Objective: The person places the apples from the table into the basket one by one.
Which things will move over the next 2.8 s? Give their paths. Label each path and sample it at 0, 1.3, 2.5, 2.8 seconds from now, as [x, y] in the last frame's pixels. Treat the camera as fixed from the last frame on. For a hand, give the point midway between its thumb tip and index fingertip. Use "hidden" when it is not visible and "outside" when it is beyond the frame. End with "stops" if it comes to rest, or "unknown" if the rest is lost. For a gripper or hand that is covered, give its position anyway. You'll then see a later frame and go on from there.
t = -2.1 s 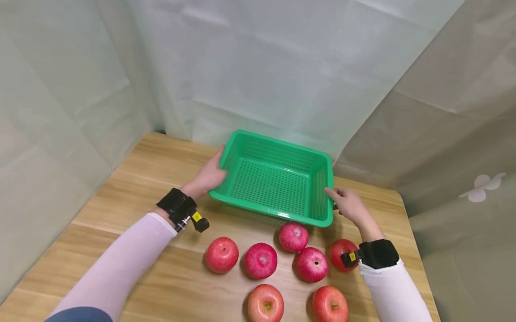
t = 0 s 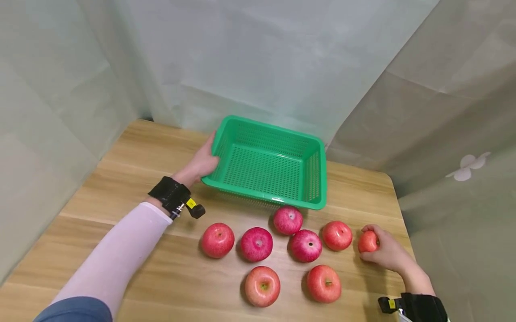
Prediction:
red apple: [371, 242] [367, 217] [338, 166] hidden
right hand: [354, 245] [350, 216] [325, 166] unknown

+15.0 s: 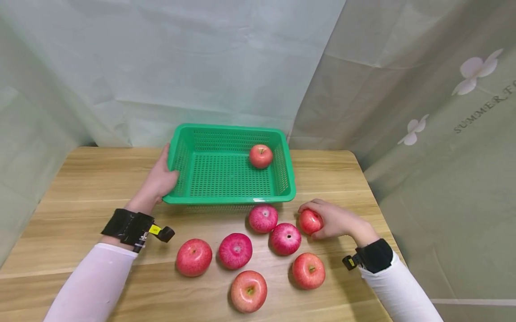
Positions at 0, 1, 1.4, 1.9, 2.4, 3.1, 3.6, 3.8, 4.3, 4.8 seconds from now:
red apple: [311, 221] [316, 218] [317, 215] [319, 208] [319, 188] [309, 173] [288, 172] [280, 174] [267, 178] [266, 183]
right hand: [297, 226] [301, 222] [302, 219] [304, 210] [305, 190] [293, 173] [273, 173] [264, 175] [252, 181] [250, 188]

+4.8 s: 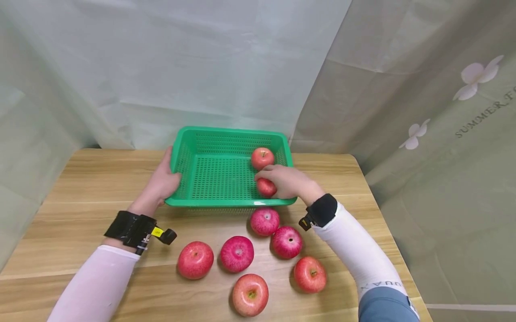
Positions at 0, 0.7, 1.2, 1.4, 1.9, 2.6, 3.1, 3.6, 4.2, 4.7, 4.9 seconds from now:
right hand: [252, 190] [251, 192] [252, 192] [252, 192] [252, 190] [255, 186] [259, 183] [260, 184] [258, 184] [264, 187] [269, 189]

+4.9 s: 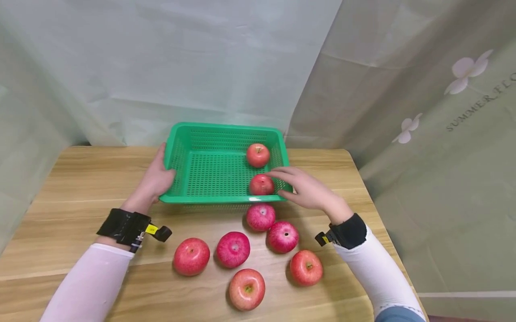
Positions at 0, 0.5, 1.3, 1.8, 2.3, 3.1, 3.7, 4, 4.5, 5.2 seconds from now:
right hand: [264, 185] [283, 198] [298, 274] [294, 281] [287, 285] [286, 282] [285, 283] [287, 283] [291, 281] [297, 275]

